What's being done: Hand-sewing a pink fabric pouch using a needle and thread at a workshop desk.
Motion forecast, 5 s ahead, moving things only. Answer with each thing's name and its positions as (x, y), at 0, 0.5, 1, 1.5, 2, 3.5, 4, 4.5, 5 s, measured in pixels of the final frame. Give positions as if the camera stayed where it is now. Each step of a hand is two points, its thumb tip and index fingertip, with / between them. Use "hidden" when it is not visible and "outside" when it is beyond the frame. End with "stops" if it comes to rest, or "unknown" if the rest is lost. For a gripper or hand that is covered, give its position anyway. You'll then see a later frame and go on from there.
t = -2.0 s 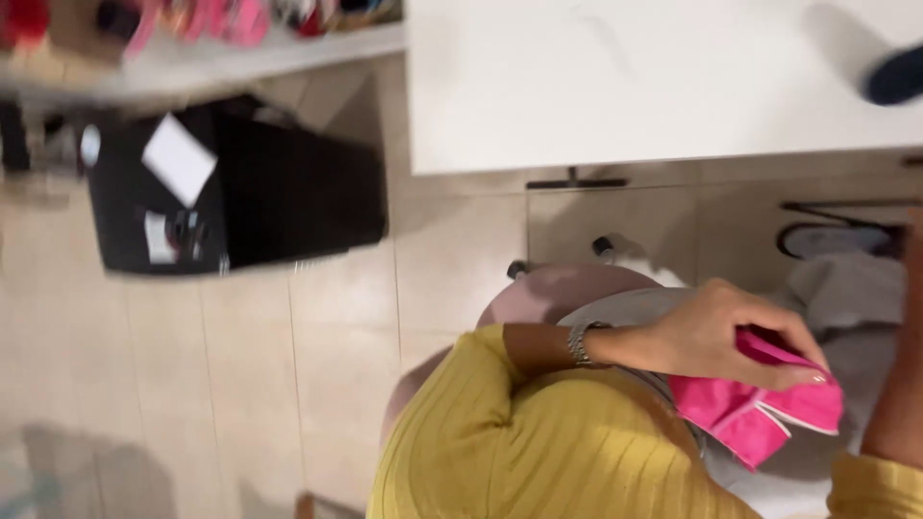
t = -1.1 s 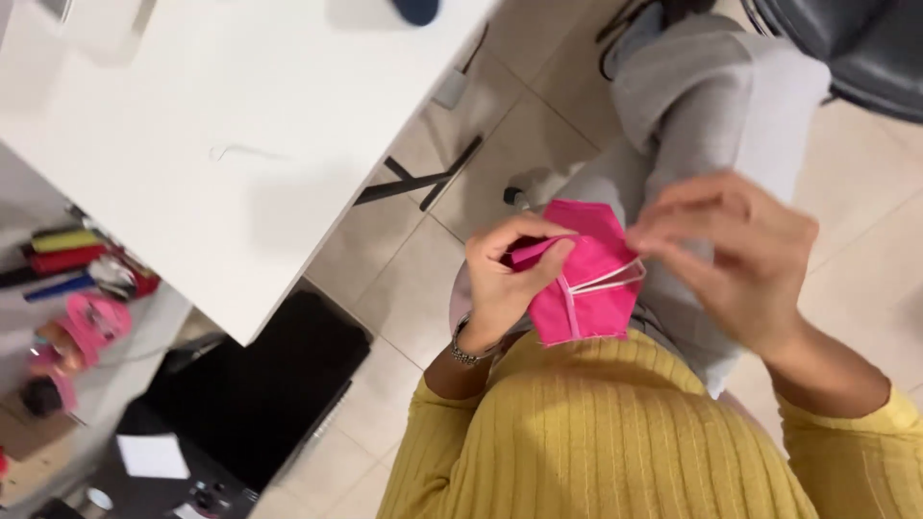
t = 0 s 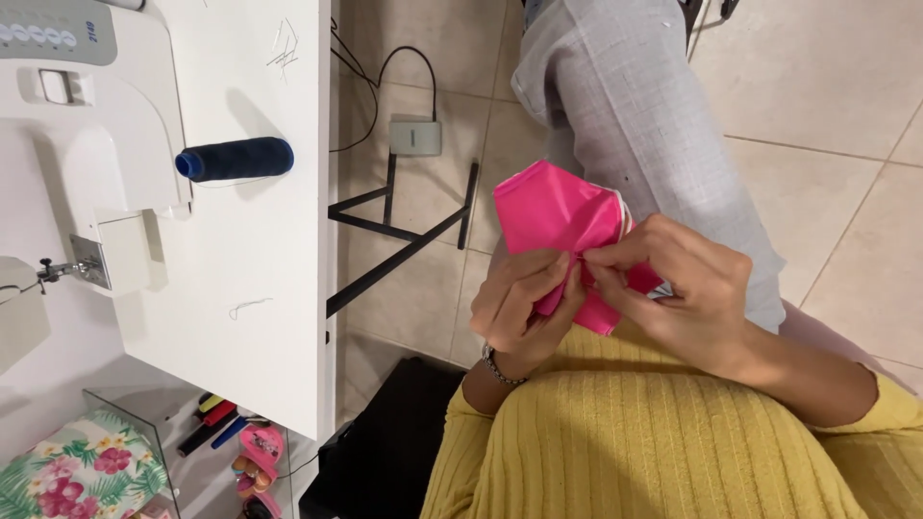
pink fabric zipper pouch: (571, 238) (586, 254) (587, 253) (582, 252) (602, 277) (625, 268) stops
left hand: (576, 260)/(565, 265) (577, 269)/(572, 268) (578, 260)/(578, 257) (568, 246)/(570, 246) (582, 253)/(582, 234) (611, 222)/(610, 208) (622, 215)/(612, 206) (589, 198)/(602, 193) (617, 229)/(617, 214)
right hand: (591, 265)/(595, 257) (593, 322)/(590, 298) (584, 305)/(583, 302) (573, 273)/(575, 277) (600, 264)/(605, 237) (636, 245)/(638, 196) (627, 211)/(636, 199) (625, 217)/(628, 198) (624, 230)/(624, 216)

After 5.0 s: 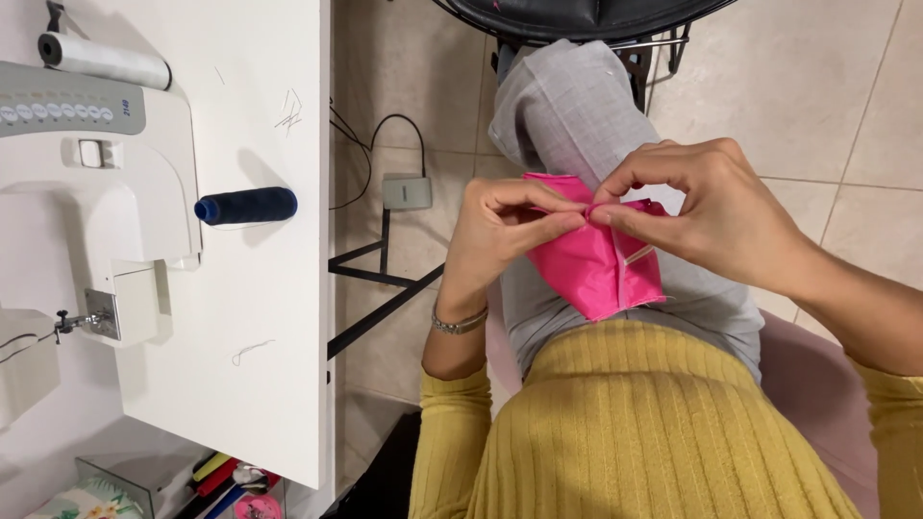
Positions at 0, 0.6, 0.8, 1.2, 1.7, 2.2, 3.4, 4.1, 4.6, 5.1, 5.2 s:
pink fabric zipper pouch: (597, 254) (575, 240) (574, 238) (577, 232) (566, 232) (569, 236) (565, 234) (590, 258) (569, 246) (577, 254) (574, 255)
left hand: (587, 227)/(585, 214) (570, 202)/(565, 201) (571, 199)/(565, 194) (568, 203)/(568, 195) (566, 205)/(564, 200) (561, 203)/(564, 197) (567, 212)/(565, 206) (573, 221)/(575, 210) (566, 216)/(563, 212) (555, 213)/(561, 204) (553, 212)/(559, 204)
right hand: (592, 226)/(592, 215) (580, 215)/(575, 199) (575, 204)/(583, 190) (578, 199)/(586, 191) (569, 209)/(570, 195) (574, 203)/(575, 200) (570, 211)/(579, 202) (579, 208)/(579, 204) (569, 218)/(573, 211) (577, 212)/(568, 211) (577, 221)/(568, 218)

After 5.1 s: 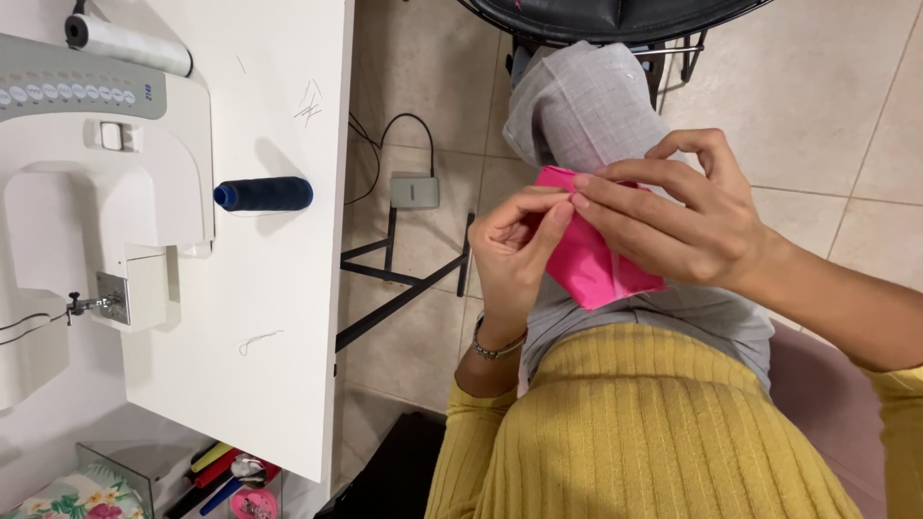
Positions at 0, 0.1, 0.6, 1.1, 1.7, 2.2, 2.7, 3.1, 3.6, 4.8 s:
pink fabric zipper pouch: (591, 248) (588, 249) (585, 240) (528, 232) (432, 248) (434, 240) (436, 242) (441, 245) (425, 250) (525, 224)
thin metal sewing pin: hidden hidden hidden hidden hidden (308, 137) (308, 179) (310, 173) hidden (526, 229)
left hand: (570, 207)/(576, 199) (568, 206)/(574, 198) (569, 210)/(568, 201) (513, 224)/(510, 220) (421, 238)/(421, 234) (426, 231)/(424, 227) (425, 230)/(426, 228) (429, 233)/(428, 228) (406, 242)/(404, 237) (514, 234)/(512, 238)
right hand: (594, 206)/(585, 205) (593, 215)/(585, 211) (590, 213)/(587, 199) (524, 167)/(519, 152) (319, 169)/(290, 148) (336, 184)/(294, 160) (315, 180)/(323, 180) (318, 179)/(312, 176) (321, 148)/(304, 125) (537, 244)/(534, 229)

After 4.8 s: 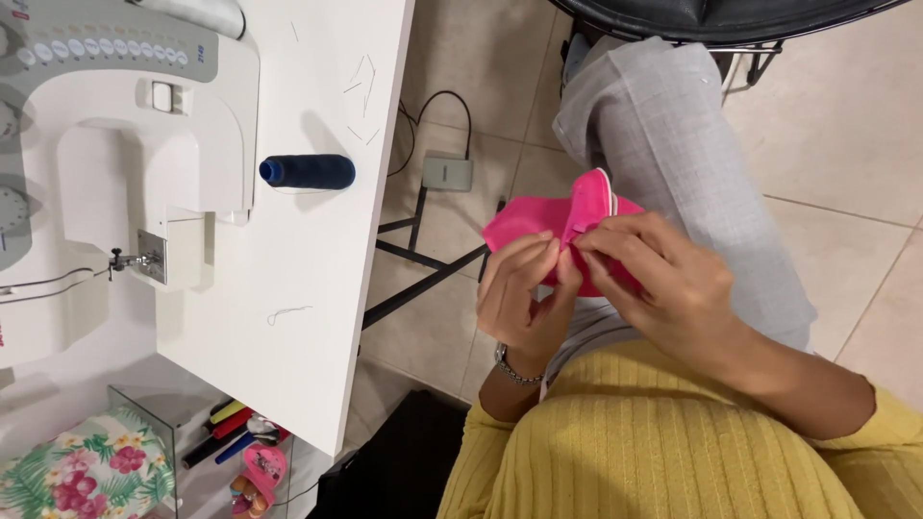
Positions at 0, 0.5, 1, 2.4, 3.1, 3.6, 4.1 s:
pink fabric zipper pouch: (574, 234) (584, 226) (612, 278) (637, 290) (710, 282) (714, 255) (704, 258)
left hand: (561, 242)/(559, 247) (564, 238)/(565, 241) (555, 247)/(557, 248) (606, 294)/(599, 217) (698, 238)/(704, 220) (720, 206)/(717, 191) (714, 197)/(709, 195)
right hand: (583, 255)/(583, 239) (585, 236)/(578, 237) (668, 232)/(666, 199) (655, 299)/(653, 266) (728, 224)/(724, 223) (738, 191)/(729, 190) (728, 201)/(721, 192)

